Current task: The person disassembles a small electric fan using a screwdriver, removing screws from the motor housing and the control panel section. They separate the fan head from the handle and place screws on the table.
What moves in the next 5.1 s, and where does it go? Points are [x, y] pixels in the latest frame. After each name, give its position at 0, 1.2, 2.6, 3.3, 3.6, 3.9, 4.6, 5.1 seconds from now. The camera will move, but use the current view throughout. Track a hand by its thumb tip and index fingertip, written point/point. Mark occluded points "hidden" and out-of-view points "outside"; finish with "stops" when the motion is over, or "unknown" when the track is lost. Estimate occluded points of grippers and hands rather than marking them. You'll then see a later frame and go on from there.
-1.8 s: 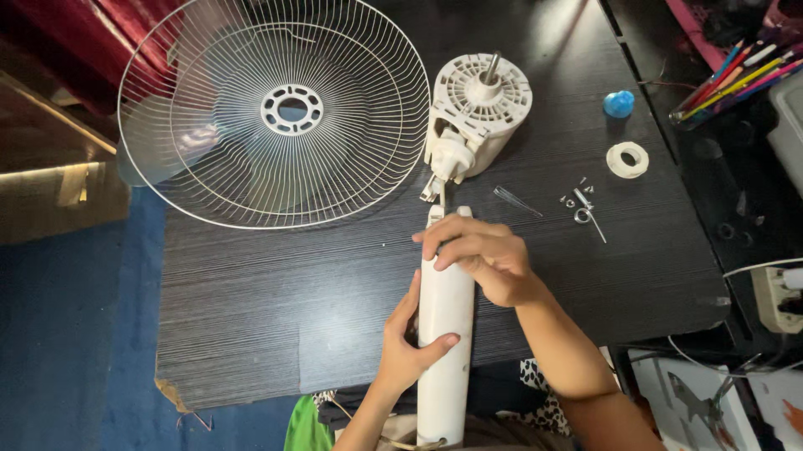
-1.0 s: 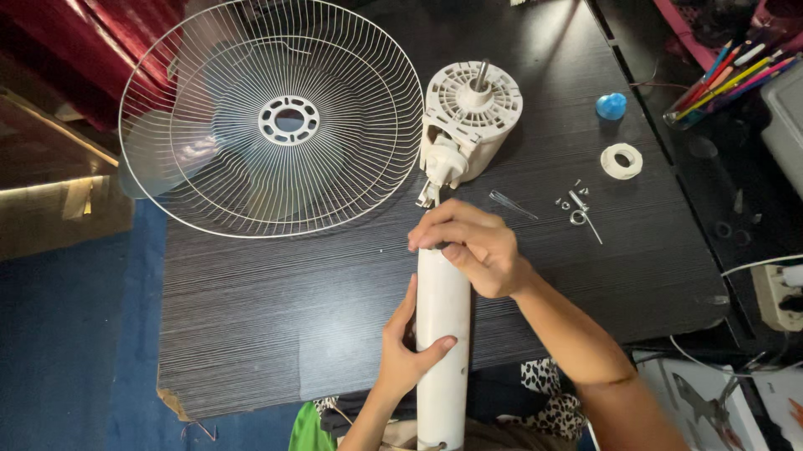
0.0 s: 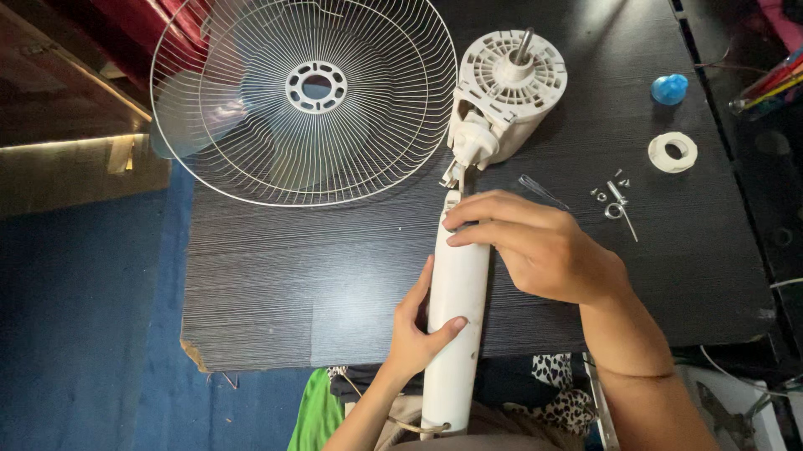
white fan column with blue control panel: [455, 313] [432, 307] [444, 312] stops
black-handled screwdriver: hidden [461, 227] [433, 227] [456, 231] [446, 225] [445, 225] [371, 219] [383, 212]
left hand: [464, 320]/[431, 256] [410, 390]/[408, 316] [439, 236]/[436, 191] [458, 242]/[439, 206] [448, 243]/[448, 194] [453, 242]/[443, 210] [398, 219]/[384, 204] [416, 215]/[404, 202]
right hand: [476, 240]/[458, 237] [447, 245]/[455, 221] [462, 229]/[437, 218] [455, 249]/[442, 221] [462, 232]/[446, 214] [443, 259]/[432, 236] [446, 243]/[435, 224] [457, 225]/[449, 214]

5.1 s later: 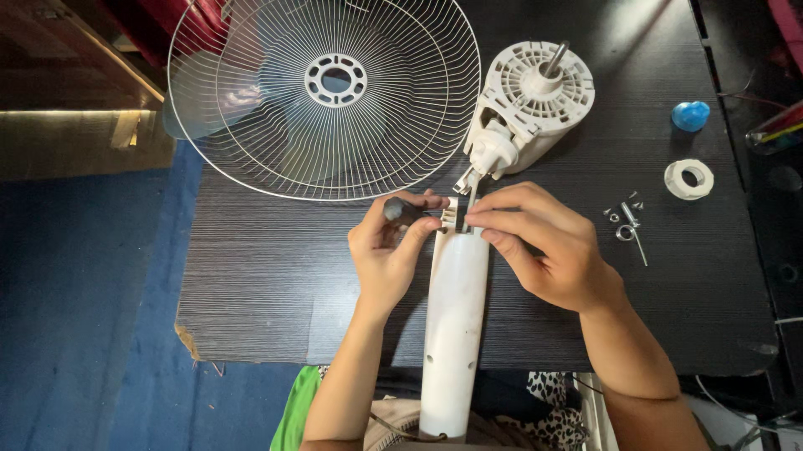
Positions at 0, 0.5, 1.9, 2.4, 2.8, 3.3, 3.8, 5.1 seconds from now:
white fan column with blue control panel: [454, 319] [452, 319] [438, 321] [440, 327] [437, 299] [438, 295] [428, 282] [457, 246]
black-handled screwdriver: [406, 212] [435, 215] [349, 235] stops
left hand: [437, 218]/[426, 203] [460, 229]/[446, 190] [414, 262]/[414, 237] [448, 323]/[439, 270] [470, 343]/[456, 267] [452, 351]/[446, 275] [430, 333]/[451, 263] [456, 237]/[447, 199]
right hand: [480, 232]/[473, 220] [465, 254]/[461, 221] [449, 263]/[475, 213] [480, 254]/[473, 222] [535, 214]/[476, 212] [501, 210]/[469, 205] [506, 205]/[479, 193] [643, 219]/[651, 171]

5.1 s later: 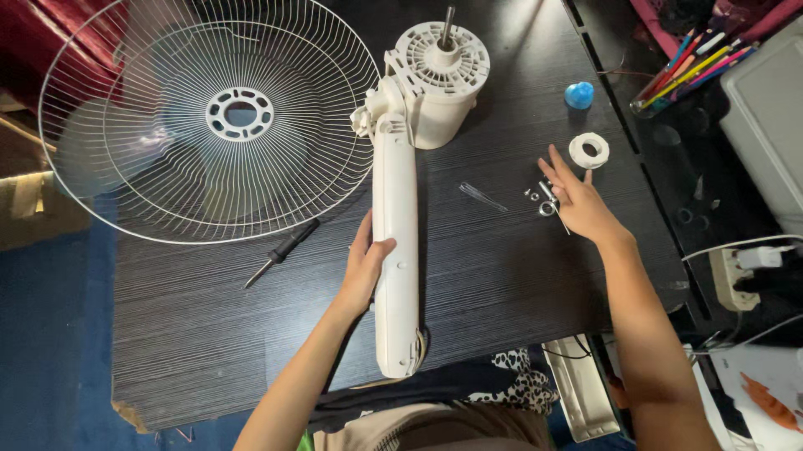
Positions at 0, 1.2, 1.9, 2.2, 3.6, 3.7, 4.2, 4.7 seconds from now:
white fan column with blue control panel: [397, 248] [391, 227] [387, 232] [384, 227] [400, 234] stops
black-handled screwdriver: [284, 251] [288, 249] [409, 257] [448, 258] [427, 254] [432, 248] [421, 254] [421, 244]
left hand: [392, 239]/[378, 205] [387, 228]/[396, 222] [370, 217]/[387, 210] [365, 214]/[384, 202] [396, 233]/[400, 215] stops
right hand: [555, 190]/[551, 146] [289, 265]/[285, 256] [414, 260]/[406, 224] [483, 277]/[459, 250] [408, 265]/[411, 252] [421, 261]/[414, 248] [410, 268]/[431, 237] [423, 252]/[418, 227]

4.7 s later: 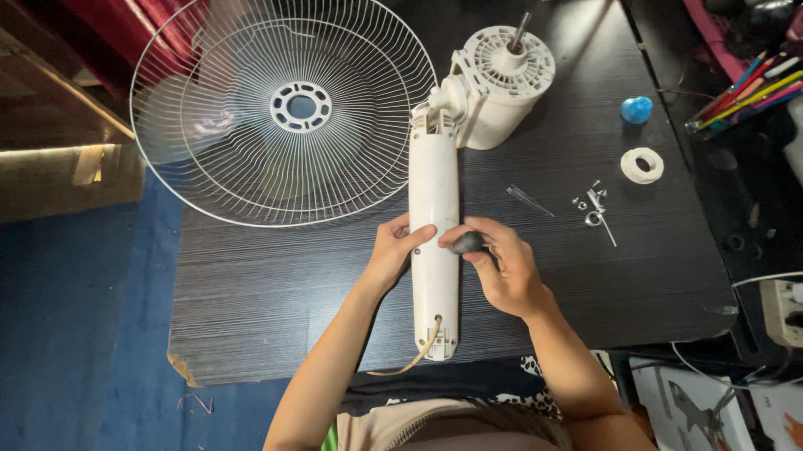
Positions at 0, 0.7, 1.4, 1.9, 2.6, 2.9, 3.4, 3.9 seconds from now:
black-handled screwdriver: [465, 244] [474, 252] [476, 255] [476, 249] [476, 249] [478, 248] [488, 248] [456, 256]
right hand: [464, 253]/[462, 228] [479, 254]/[472, 250] [469, 271]/[479, 252] [496, 252]/[489, 244] [475, 275]/[484, 240] [480, 256]/[485, 240] [502, 258]/[518, 238] [466, 260]/[473, 246]

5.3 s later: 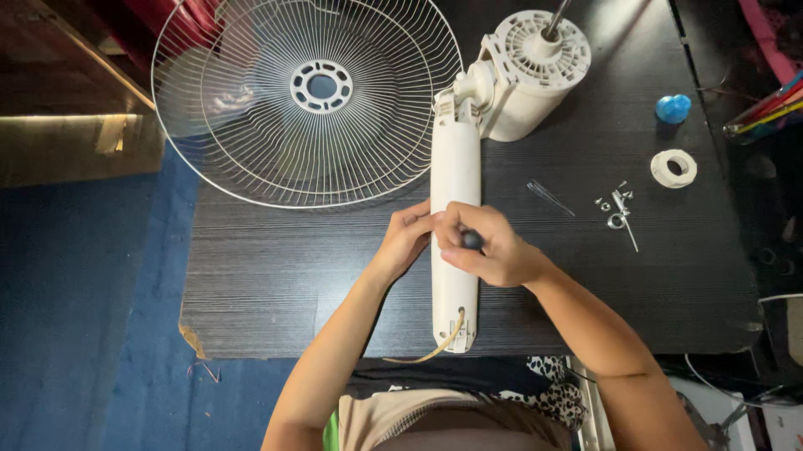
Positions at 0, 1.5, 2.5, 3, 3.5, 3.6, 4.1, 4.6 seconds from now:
black-handled screwdriver: [469, 239] [482, 207] [466, 221] [469, 216] [496, 220] [497, 219] [498, 210] [481, 204]
right hand: [444, 253]/[461, 245] [451, 249]/[473, 211] [484, 239]/[452, 227] [485, 244]/[466, 237] [470, 251]/[464, 236] [473, 254]/[463, 238] [474, 242]/[464, 228] [476, 240]/[464, 221]

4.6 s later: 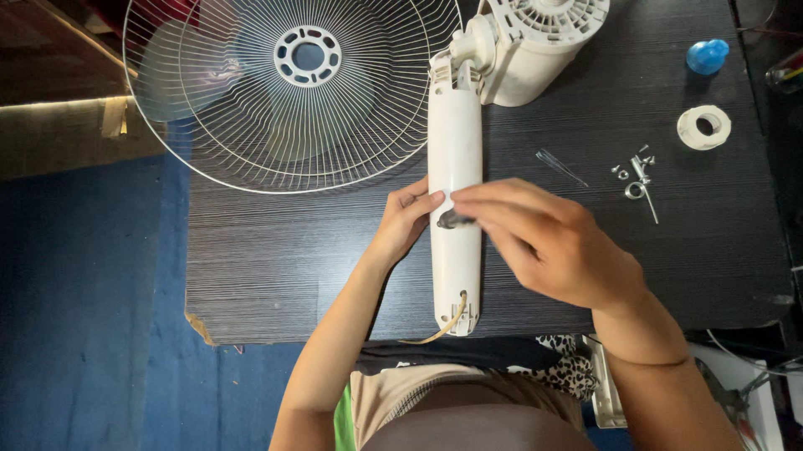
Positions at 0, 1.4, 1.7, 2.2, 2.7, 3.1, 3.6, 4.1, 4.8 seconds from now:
white fan column with blue control panel: [455, 200] [445, 198] [448, 207] [463, 218] [459, 222] [458, 233] [459, 219] [425, 202] [429, 205]
black-handled screwdriver: [460, 219] [530, 175] stops
left hand: [439, 192]/[452, 174] [436, 188]/[456, 177] [448, 195]/[456, 171] [483, 272]/[430, 199] [479, 350]/[420, 264] [468, 340]/[423, 266] [414, 306]/[449, 284] [348, 267]/[400, 280] [361, 266]/[424, 270]
right hand: [477, 229]/[462, 211] [542, 194]/[562, 192] [507, 213]/[510, 200] [476, 219]/[449, 213] [462, 215]/[434, 205] [467, 213]/[440, 205] [482, 202]/[452, 201] [647, 207]/[637, 193] [636, 160]/[650, 160]

